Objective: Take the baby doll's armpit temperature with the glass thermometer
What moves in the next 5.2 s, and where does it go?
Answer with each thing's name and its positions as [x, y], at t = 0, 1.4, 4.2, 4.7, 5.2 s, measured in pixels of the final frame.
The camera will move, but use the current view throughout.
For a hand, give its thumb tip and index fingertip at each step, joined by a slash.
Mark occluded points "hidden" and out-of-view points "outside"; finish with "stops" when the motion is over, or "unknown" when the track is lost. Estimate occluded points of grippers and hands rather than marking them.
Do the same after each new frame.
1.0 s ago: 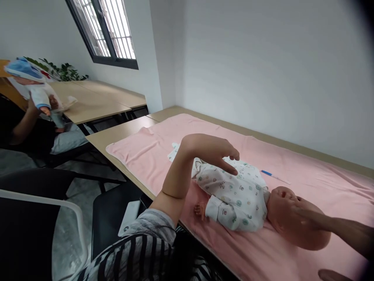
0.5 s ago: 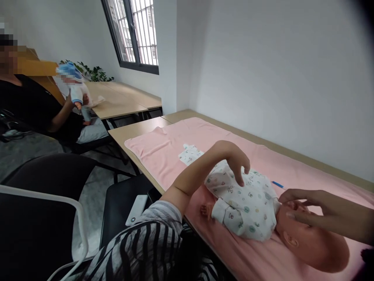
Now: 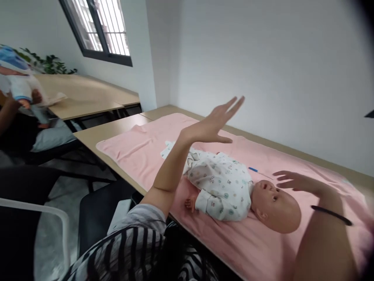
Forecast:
glass thermometer with blue end: [261, 173] [300, 123] [331, 140] [327, 143] [337, 146]
left hand: [237, 144]/[248, 97] [258, 123]/[266, 105] [264, 126]/[281, 125] [265, 133]/[271, 129] [267, 129]/[277, 128]

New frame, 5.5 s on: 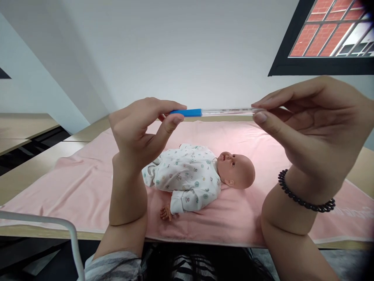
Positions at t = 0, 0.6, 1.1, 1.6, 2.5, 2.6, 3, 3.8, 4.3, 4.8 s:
glass thermometer with blue end: [215, 112] [216, 118] [213, 115] [213, 114] [210, 114] [211, 114] [206, 117] [214, 135] [228, 104] [219, 105]
left hand: [187, 116]/[191, 115] [180, 117]/[177, 130] [186, 118]/[189, 120] [183, 116]/[186, 111] [184, 115]/[190, 110] [187, 119]/[191, 111] [188, 118]/[191, 117] [212, 143]/[202, 130] [192, 117]/[198, 114] [187, 109]/[189, 112]
right hand: [257, 114]/[265, 99] [254, 115]/[258, 107] [251, 119]/[255, 105] [252, 116]/[252, 106] [247, 113]/[248, 110] [245, 114]/[248, 112] [232, 120]/[231, 111] [218, 135]/[210, 121] [249, 100]/[259, 93] [255, 98]/[256, 94]

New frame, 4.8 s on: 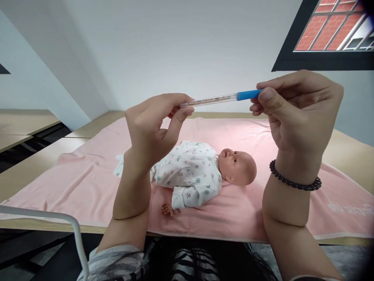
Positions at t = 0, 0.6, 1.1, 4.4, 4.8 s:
glass thermometer with blue end: [223, 99] [344, 58] [220, 102] [221, 134] [223, 143]
left hand: [189, 103]/[192, 106] [168, 95]/[174, 92] [149, 89]/[168, 111] [129, 86]/[153, 118] [128, 87]/[153, 119]
right hand: [260, 92]/[262, 87] [338, 58]/[328, 61] [249, 93]/[255, 94] [231, 133]/[236, 131] [231, 146]/[235, 143]

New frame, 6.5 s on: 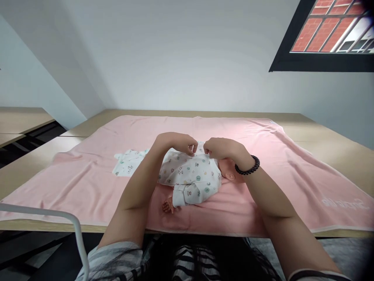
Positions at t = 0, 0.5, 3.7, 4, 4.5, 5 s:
right hand: [214, 156]/[211, 157] [218, 157]/[216, 157] [212, 158]/[211, 162] [211, 160]/[211, 162] [205, 154]/[207, 157] [206, 153]/[210, 156]

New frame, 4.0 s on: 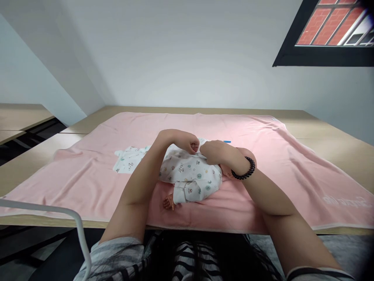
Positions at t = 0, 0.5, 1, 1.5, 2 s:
right hand: [212, 158]/[212, 160] [206, 151]/[208, 155] [207, 150]/[211, 153] [206, 152]/[210, 155] [208, 154]/[210, 157]

